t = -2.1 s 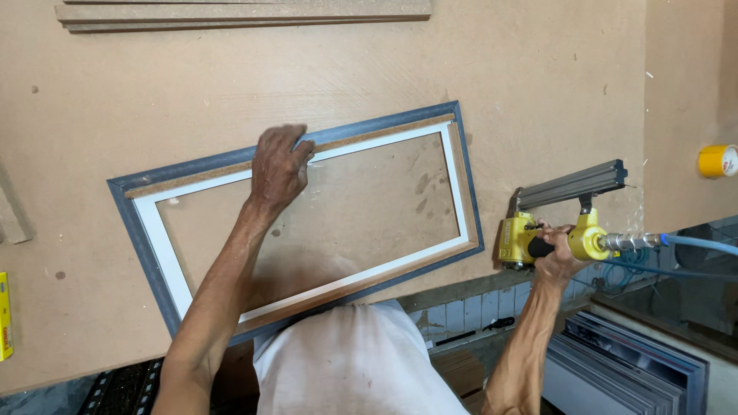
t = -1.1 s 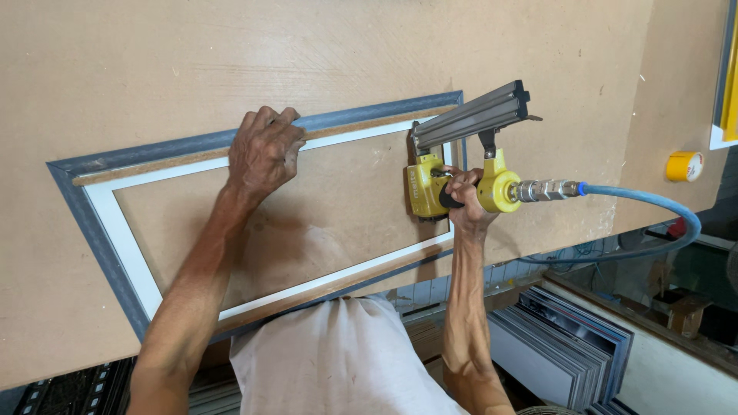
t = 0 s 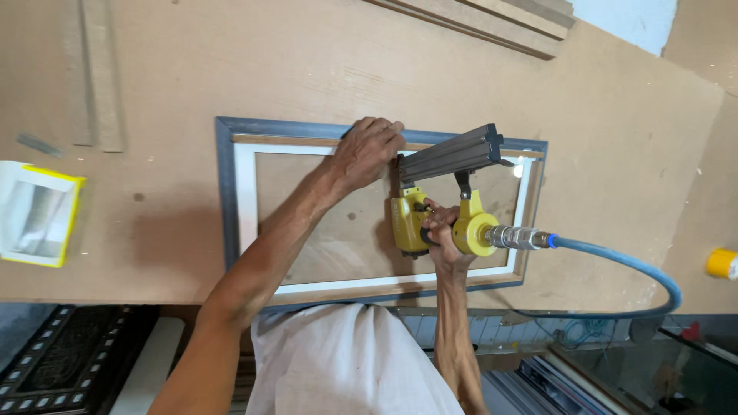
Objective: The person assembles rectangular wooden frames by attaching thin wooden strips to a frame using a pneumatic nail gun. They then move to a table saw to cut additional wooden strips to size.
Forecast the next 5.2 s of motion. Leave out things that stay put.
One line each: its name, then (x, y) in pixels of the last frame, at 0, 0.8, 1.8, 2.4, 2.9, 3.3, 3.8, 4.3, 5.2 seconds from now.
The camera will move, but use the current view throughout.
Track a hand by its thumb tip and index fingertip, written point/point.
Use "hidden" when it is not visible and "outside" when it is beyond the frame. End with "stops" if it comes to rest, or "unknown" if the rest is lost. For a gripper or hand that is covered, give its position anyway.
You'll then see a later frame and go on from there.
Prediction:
grey rectangular picture frame with white inner border: (378, 213) (378, 213) (378, 213) (378, 213) (378, 213) (378, 213) (378, 213) (378, 213) (355, 215)
yellow pneumatic nail gun: (444, 202) (389, 210) (449, 163) (432, 175) (419, 167) (319, 129) (324, 127) (314, 214) (451, 210)
short thin wooden strip: (104, 75) (104, 75) (148, 110) (239, 206) (240, 196) (245, 196) (242, 197) (243, 202) (236, 194)
left hand: (373, 144)/(390, 142) (321, 147)/(334, 144) (161, 101)/(135, 86) (242, 207)/(235, 193) (246, 196)/(237, 186) (263, 190)/(248, 187) (253, 195)/(247, 191) (259, 232)/(252, 215) (248, 234)/(239, 229)
right hand: (438, 223)/(446, 216) (388, 239)/(395, 234) (457, 178)/(461, 179) (437, 187)/(445, 184) (430, 182)/(432, 176) (353, 146)/(359, 153) (356, 148)/(365, 149) (343, 223)/(343, 226) (473, 231)/(472, 227)

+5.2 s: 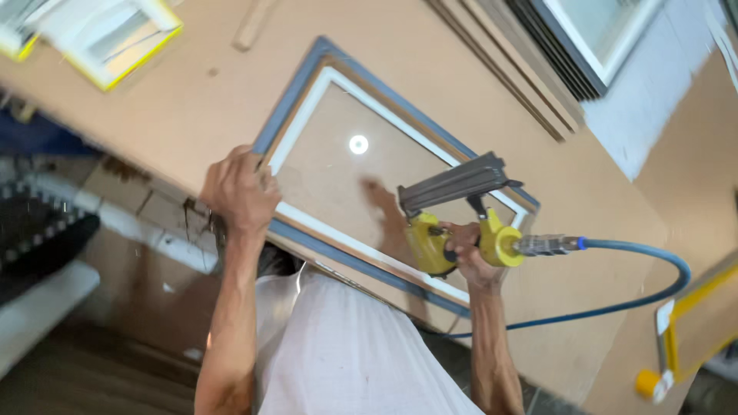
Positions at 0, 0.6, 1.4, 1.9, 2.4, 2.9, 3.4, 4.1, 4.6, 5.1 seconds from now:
grey rectangular picture frame with white inner border: (375, 190) (396, 187) hidden hidden hidden hidden hidden hidden hidden hidden
yellow pneumatic nail gun: (455, 221) (540, 308) stops
short thin wooden strip: (286, 121) (268, 106) hidden hidden hidden hidden hidden hidden hidden hidden
left hand: (268, 170)/(265, 159) (262, 148)/(266, 116) unknown
right hand: (466, 250)/(468, 244) (530, 327)/(519, 318) unknown

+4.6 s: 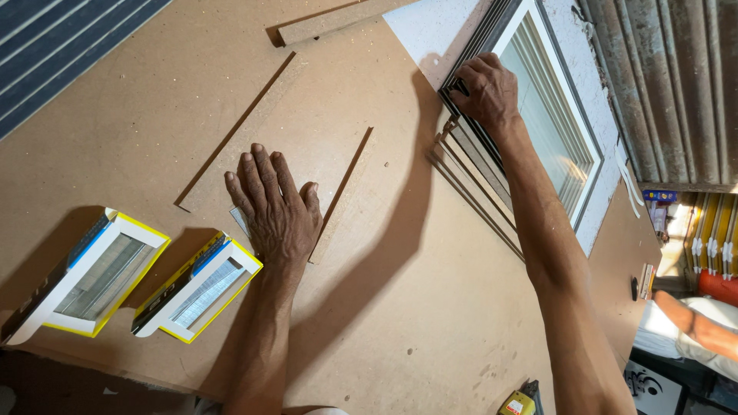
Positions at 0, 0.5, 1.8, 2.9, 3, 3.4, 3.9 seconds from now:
short thin wooden strip: (344, 196) (344, 196) (344, 196) (375, 241) (363, 238) (372, 228) (368, 284)
short thin wooden strip: (241, 133) (241, 133) (241, 133) (192, 365) outside outside (25, 373)
left hand: (315, 184)/(273, 150) (315, 185)/(273, 151) (310, 170)/(276, 133) (186, 361)/(202, 318) (123, 412)/(134, 372) outside (55, 353)/(38, 337)
right hand: (441, 79)/(446, 62) (435, 88)/(446, 64) (373, 179)/(389, 156) (362, 247)/(373, 231) (353, 245)/(366, 226) (364, 229)/(379, 217) (131, 340)/(131, 325)

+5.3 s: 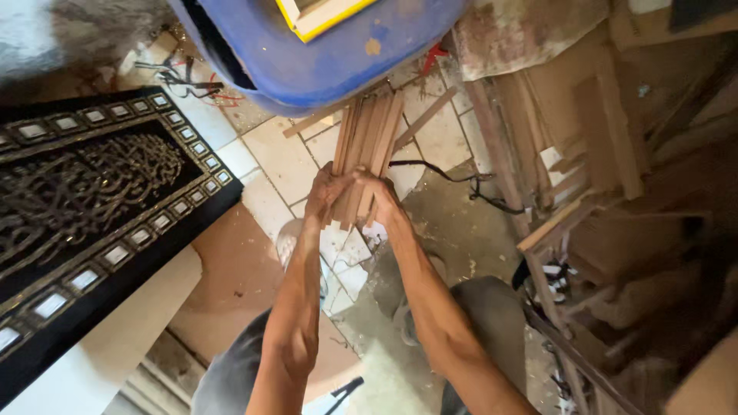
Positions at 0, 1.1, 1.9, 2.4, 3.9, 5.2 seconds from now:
bundle of short wooden strips: (364, 159) outside outside outside outside outside
right hand: (341, 155)/(337, 141) outside outside outside outside outside

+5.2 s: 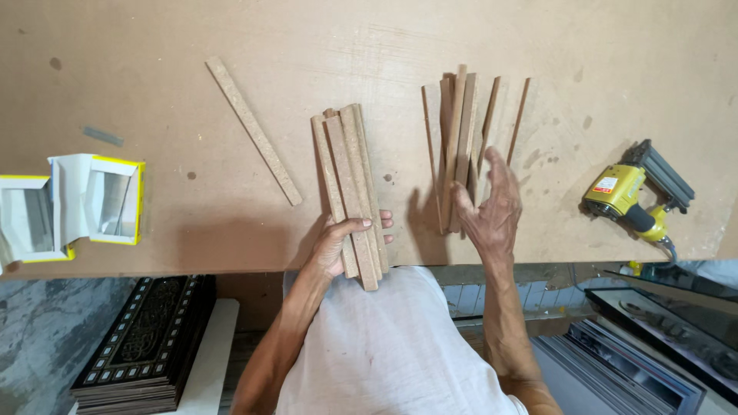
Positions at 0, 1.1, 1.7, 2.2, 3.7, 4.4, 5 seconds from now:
short thin wooden strip: (254, 130) (254, 130) (254, 130) (254, 130) (292, 189) (405, 158) (411, 158)
bundle of short wooden strips: (351, 194) (355, 192) (343, 197) (331, 193) (461, 158) (432, 144) (438, 161)
left hand: (369, 223)/(377, 201) (370, 229)/(367, 211) (368, 228)/(366, 210) (354, 235)/(349, 211) (272, 243)/(262, 218) (420, 154)/(415, 142) (429, 135)/(436, 133)
right hand: (448, 189)/(463, 159) (385, 198)/(385, 176) (480, 183)/(496, 163) (375, 177)/(380, 142) (329, 231)/(319, 207) (409, 173)/(455, 136) (418, 173)/(465, 137)

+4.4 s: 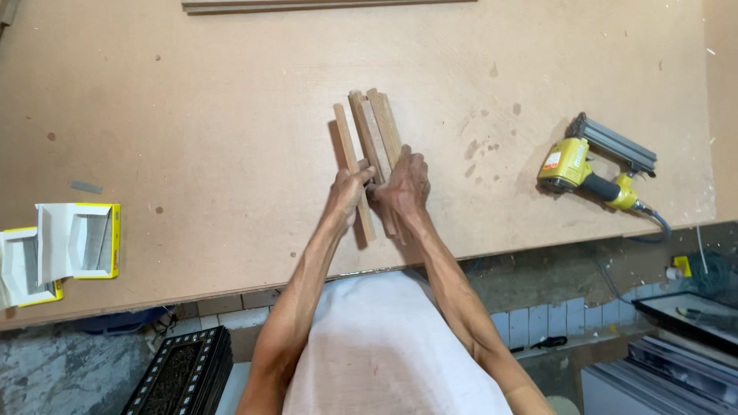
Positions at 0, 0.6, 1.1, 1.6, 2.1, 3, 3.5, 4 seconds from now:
short thin wooden strip: (354, 173) (357, 171) (389, 163) (402, 164) hidden hidden hidden hidden
bundle of short wooden strips: (382, 159) (385, 170) (427, 165) (443, 182) (453, 205) (493, 256) (455, 200) (635, 324)
left hand: (372, 169)/(371, 162) (374, 150)/(384, 150) (404, 168)/(423, 132) (423, 173)/(433, 149) (423, 195)/(466, 152) (414, 278)/(436, 230) (452, 221)/(456, 201) (563, 339)/(572, 307)
right hand: (372, 191)/(405, 150) (375, 187)/(407, 146) (397, 183)/(444, 154) (410, 175)/(428, 160) (412, 198)/(422, 188) (453, 258)/(472, 226) (431, 219)/(461, 185) (638, 334)/(637, 305)

